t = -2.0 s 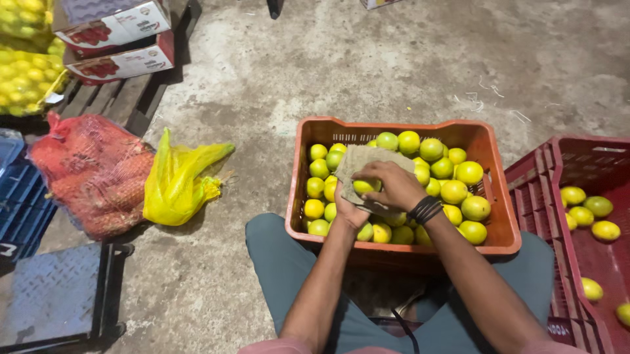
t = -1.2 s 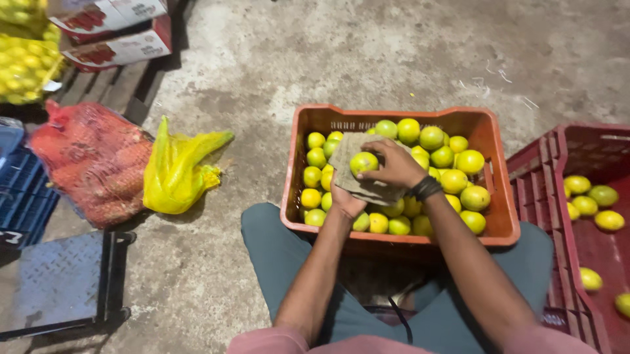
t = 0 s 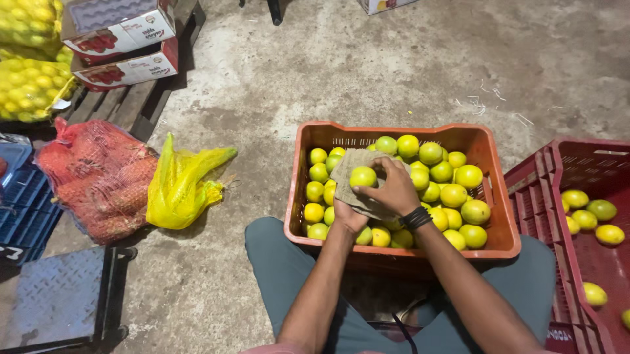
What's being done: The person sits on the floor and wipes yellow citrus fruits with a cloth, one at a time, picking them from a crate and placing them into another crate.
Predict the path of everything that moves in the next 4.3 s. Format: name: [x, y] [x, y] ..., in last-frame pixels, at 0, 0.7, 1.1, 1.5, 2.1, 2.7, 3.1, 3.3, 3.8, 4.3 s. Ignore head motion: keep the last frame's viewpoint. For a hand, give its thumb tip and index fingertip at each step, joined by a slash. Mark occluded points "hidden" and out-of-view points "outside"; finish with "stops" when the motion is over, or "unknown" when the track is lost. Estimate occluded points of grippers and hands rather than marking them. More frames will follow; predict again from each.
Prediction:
grey-beige wiping cloth: [352, 177] [366, 178] [359, 177] [356, 176] [358, 176] [348, 169] [343, 175] [349, 172] [349, 173] [349, 179]
yellow-green citrus fruit: [363, 178] [384, 200] [599, 193] [585, 243] stops
yellow citrus fruit: hidden hidden hidden hidden [411, 188] [357, 187] [359, 176] [362, 186] [361, 189] [366, 168]
left hand: [344, 171]/[363, 158] [336, 175]/[357, 160] [327, 178]/[347, 161] [323, 179]/[341, 162] [322, 178]/[344, 162] [329, 179]/[348, 165] [331, 179]/[350, 162] [334, 177]/[351, 162] [336, 179]/[355, 166] [339, 175]/[357, 163]
right hand: [357, 189]/[373, 165] [380, 216]/[384, 188] [618, 181]/[604, 183] [507, 182]/[495, 175] [407, 199]/[409, 178] [353, 199]/[357, 175] [364, 196]/[359, 167] [362, 200]/[364, 174] [361, 198]/[365, 175] [361, 186]/[370, 159]

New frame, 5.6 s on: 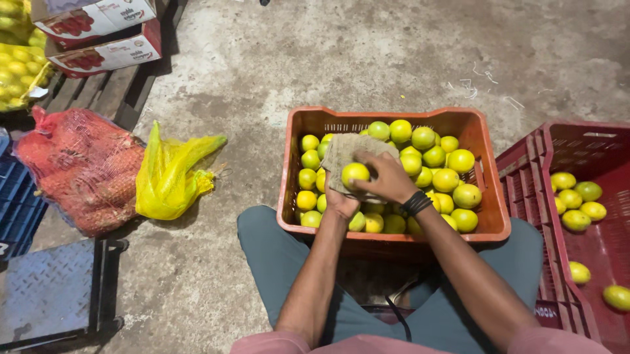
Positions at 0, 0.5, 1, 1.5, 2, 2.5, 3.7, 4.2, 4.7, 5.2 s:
grey-beige wiping cloth: [346, 153] [348, 164] [340, 162] [343, 154] [340, 155] [338, 166] [342, 152] [344, 164] [336, 159] [340, 156]
yellow citrus fruit: [355, 176] [368, 148] [357, 160] [359, 172] [354, 168] [357, 160] [353, 176] [365, 170] [351, 169] [356, 175]
right hand: [355, 183]/[357, 157] [364, 164]/[370, 135] [362, 180]/[346, 163] [350, 183]/[356, 159] [355, 179]/[357, 153] [355, 179]/[355, 146] [352, 185]/[351, 151] [362, 183]/[356, 156] [350, 187]/[350, 150] [358, 191]/[351, 163]

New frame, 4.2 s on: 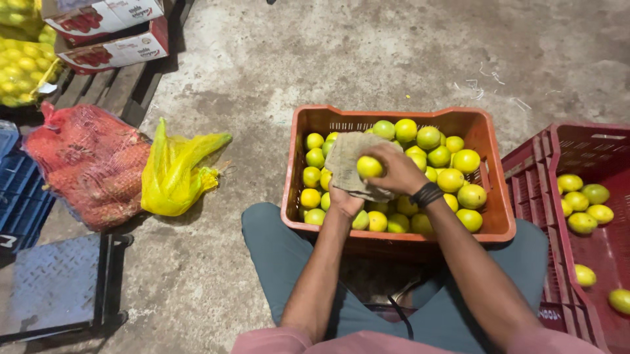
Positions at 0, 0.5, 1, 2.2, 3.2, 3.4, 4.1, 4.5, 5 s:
grey-beige wiping cloth: [348, 161] [341, 157] [344, 154] [346, 161] [347, 150] [343, 166] [343, 150] [343, 154] [348, 148]
yellow citrus fruit: [370, 167] [356, 166] [360, 173] [367, 161] [360, 173] [362, 154] [358, 170] stops

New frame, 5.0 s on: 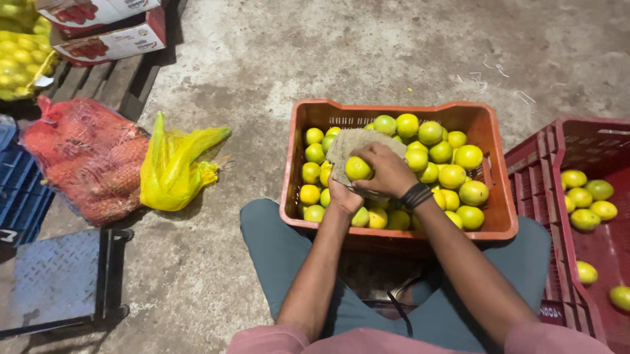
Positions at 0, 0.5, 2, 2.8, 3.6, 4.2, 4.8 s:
grey-beige wiping cloth: [348, 145] [348, 148] [349, 148] [351, 149] [345, 158] stops
yellow citrus fruit: [358, 168] [363, 166] [359, 171] [360, 173] [368, 154] [364, 157] [363, 158]
left hand: [340, 157]/[357, 145] [340, 158]/[357, 146] [338, 158]/[356, 148] [340, 156]/[360, 147] [326, 160]/[349, 144] stops
right hand: [357, 185]/[354, 153] [360, 179]/[356, 151] [354, 185]/[354, 157] [356, 187]/[356, 156] [363, 167]/[360, 143] [363, 171]/[358, 145] [361, 173]/[360, 146]

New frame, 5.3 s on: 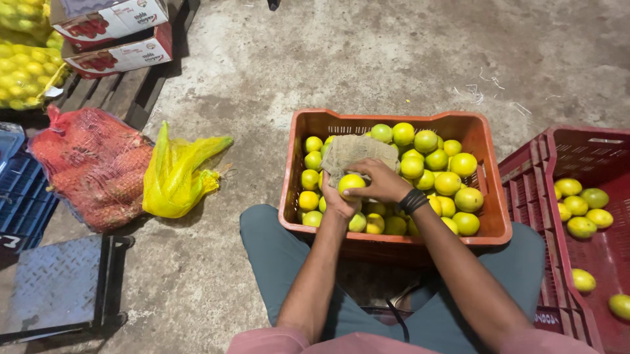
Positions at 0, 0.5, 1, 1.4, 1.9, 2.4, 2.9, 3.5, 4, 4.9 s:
grey-beige wiping cloth: [352, 154] [343, 168] [341, 167] [353, 164] [352, 163] [348, 159] [347, 165] [344, 160] [345, 164] [345, 167]
yellow citrus fruit: [351, 186] [363, 161] [365, 165] [417, 160] [628, 226] [599, 199] stops
yellow citrus fruit: [411, 167] [411, 167] [411, 167] [411, 167] [411, 167] [407, 164] [402, 136] [359, 171] [365, 161] [365, 157]
right hand: [347, 193]/[345, 168] [355, 172]/[356, 146] [359, 178]/[360, 147] [406, 174]/[419, 147] [628, 200]/outside [395, 171]/[393, 149] [395, 145]/[408, 127] [356, 179]/[363, 162] [361, 175]/[365, 151] [375, 172]/[377, 143]

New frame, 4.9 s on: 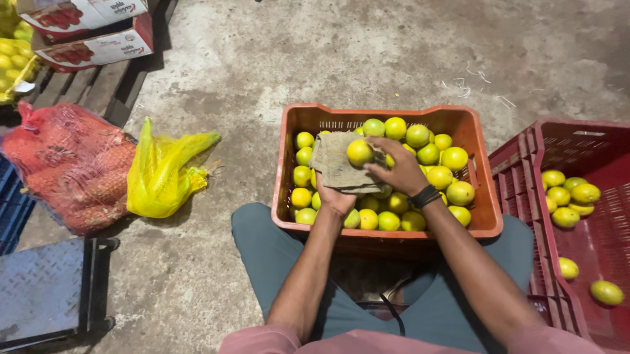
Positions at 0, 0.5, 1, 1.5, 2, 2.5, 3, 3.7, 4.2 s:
yellow citrus fruit: [359, 152] [358, 156] [357, 168] [356, 158] [360, 159] [362, 161] [356, 168] [361, 169] [359, 157]
right hand: [369, 167]/[371, 138] [364, 157]/[369, 143] [363, 170]/[358, 153] [357, 164]/[360, 145] [359, 167]/[361, 146] [359, 169]/[365, 148] [356, 180]/[357, 157] [356, 178]/[372, 155] [362, 171]/[364, 143]

